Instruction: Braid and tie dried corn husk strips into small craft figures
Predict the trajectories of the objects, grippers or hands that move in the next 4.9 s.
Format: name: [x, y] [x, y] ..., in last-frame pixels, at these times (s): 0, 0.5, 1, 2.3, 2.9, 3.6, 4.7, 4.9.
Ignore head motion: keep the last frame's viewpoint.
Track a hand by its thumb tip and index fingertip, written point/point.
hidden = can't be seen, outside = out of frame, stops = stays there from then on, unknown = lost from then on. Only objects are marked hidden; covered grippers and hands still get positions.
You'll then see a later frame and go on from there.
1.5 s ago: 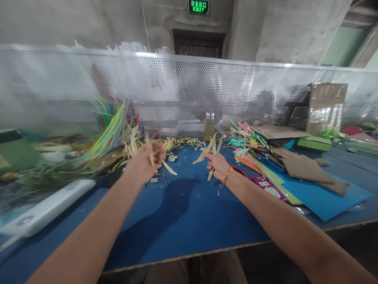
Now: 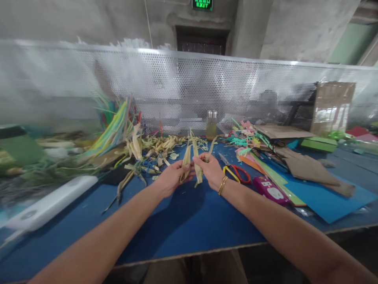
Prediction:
bundle of dried corn husk strips: [191, 162] [193, 164] [186, 162] [186, 157] [187, 158] [184, 157] [191, 157] [191, 157]
left hand: [193, 167]/[194, 164] [196, 166]/[197, 166] [194, 169]/[193, 167] [197, 170]/[192, 168] [197, 173]/[192, 173] [194, 170]/[189, 171] [193, 168]/[190, 168] [193, 167]/[191, 167]
right hand: [194, 158]/[198, 161] [196, 155]/[192, 157] [204, 150]/[197, 153] [194, 160]/[197, 164] [212, 144]/[215, 148] [232, 136]/[227, 140] [191, 165]/[196, 166] [192, 165]/[196, 165]

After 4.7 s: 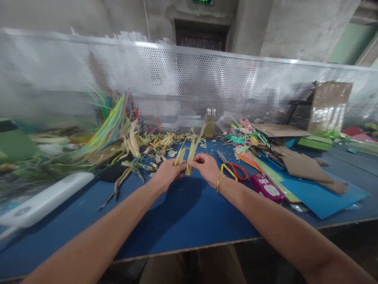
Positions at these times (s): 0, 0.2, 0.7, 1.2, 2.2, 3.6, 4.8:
bundle of dried corn husk strips: [189, 155] [189, 154] [190, 159] [198, 154] [191, 154] [196, 151] [202, 152]
left hand: [191, 166]/[188, 165] [191, 164]/[189, 164] [192, 168]/[195, 168] [193, 169]/[190, 171] [192, 165]/[191, 164] [193, 165]/[190, 166] [193, 178]/[192, 172]
right hand: [189, 162]/[193, 163] [190, 162]/[194, 162] [191, 160]/[194, 162] [202, 149]/[206, 152] [190, 160]/[192, 161] [194, 154]/[193, 155] [206, 144]/[209, 147]

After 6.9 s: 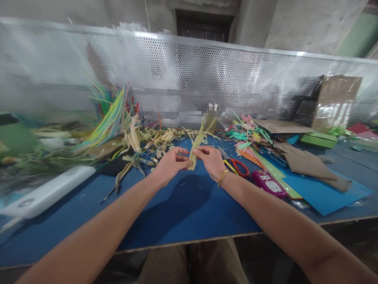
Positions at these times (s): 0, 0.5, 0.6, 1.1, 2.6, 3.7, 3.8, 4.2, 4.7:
bundle of dried corn husk strips: [197, 144] [195, 145] [195, 145] [202, 149] [195, 150] [192, 156] [192, 156] [189, 155] [188, 156]
left hand: [194, 164]/[189, 155] [190, 163]/[185, 154] [190, 163]/[185, 154] [194, 170]/[189, 161] [189, 169]/[183, 159] [179, 170]/[175, 161] [177, 170]/[174, 161] [174, 168]/[172, 159] [174, 168]/[171, 160]
right hand: [193, 151]/[195, 151] [192, 153]/[190, 154] [195, 150]/[192, 152] [202, 147]/[202, 146] [188, 158]/[187, 159] [207, 141]/[205, 144] stops

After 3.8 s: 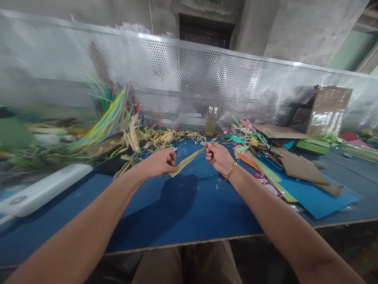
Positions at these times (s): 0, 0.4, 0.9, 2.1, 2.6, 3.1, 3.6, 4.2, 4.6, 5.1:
bundle of dried corn husk strips: [191, 157] [189, 156] [188, 157] [195, 150] [198, 149] [198, 149] [195, 147] [196, 151] [194, 152] [199, 153]
left hand: [176, 171]/[174, 162] [174, 169]/[171, 160] [174, 169]/[170, 160] [186, 165]/[184, 163] [186, 169]/[184, 159] [186, 168]/[183, 160] [189, 170]/[187, 168] [189, 174]/[185, 174] [189, 176]/[185, 175] [186, 167]/[184, 170]
right hand: [207, 144]/[205, 146] [206, 144]/[205, 146] [208, 145]/[205, 146] [188, 157]/[190, 160] [188, 159]/[191, 161] [186, 161]/[191, 161] [188, 166]/[187, 164] [188, 171]/[187, 171] [188, 170]/[187, 171] [187, 166]/[190, 166]

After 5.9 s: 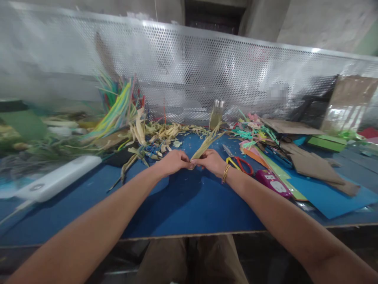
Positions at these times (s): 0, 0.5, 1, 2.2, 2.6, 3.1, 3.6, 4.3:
bundle of dried corn husk strips: [205, 145] [199, 151] [198, 153] [191, 150] [200, 137] [188, 136] [174, 126] [185, 132]
left hand: [194, 167]/[189, 169] [189, 173]/[182, 173] [186, 174]/[179, 174] unknown
right hand: [191, 161]/[192, 162] [198, 149]/[200, 149] [204, 141]/[203, 141] [205, 143]/[205, 143] [211, 140]/[207, 139] [200, 151]/[196, 150] [203, 147]/[193, 144] [191, 154]/[191, 158]

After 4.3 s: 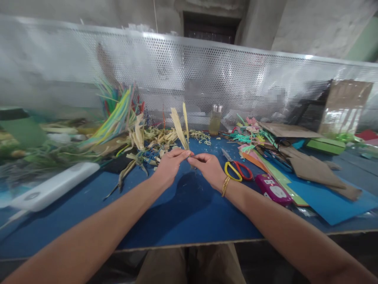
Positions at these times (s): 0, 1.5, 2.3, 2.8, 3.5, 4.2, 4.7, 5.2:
bundle of dried corn husk strips: [183, 138] [186, 138] [187, 137] [196, 139] [157, 110] [161, 118] [123, 96] [171, 126]
left hand: [191, 152]/[193, 155] [194, 158]/[195, 156] [189, 154]/[190, 155] [196, 160]/[196, 164] [173, 140]/[175, 139] [167, 144]/[168, 143] [133, 125]/[131, 131] [165, 147]/[167, 147]
right hand: [189, 160]/[189, 164] [191, 159]/[193, 164] [169, 141]/[169, 141] [165, 144]/[161, 144] [186, 136]/[187, 136] [208, 138]/[209, 140] [209, 142]/[211, 144] [203, 148]/[200, 145]

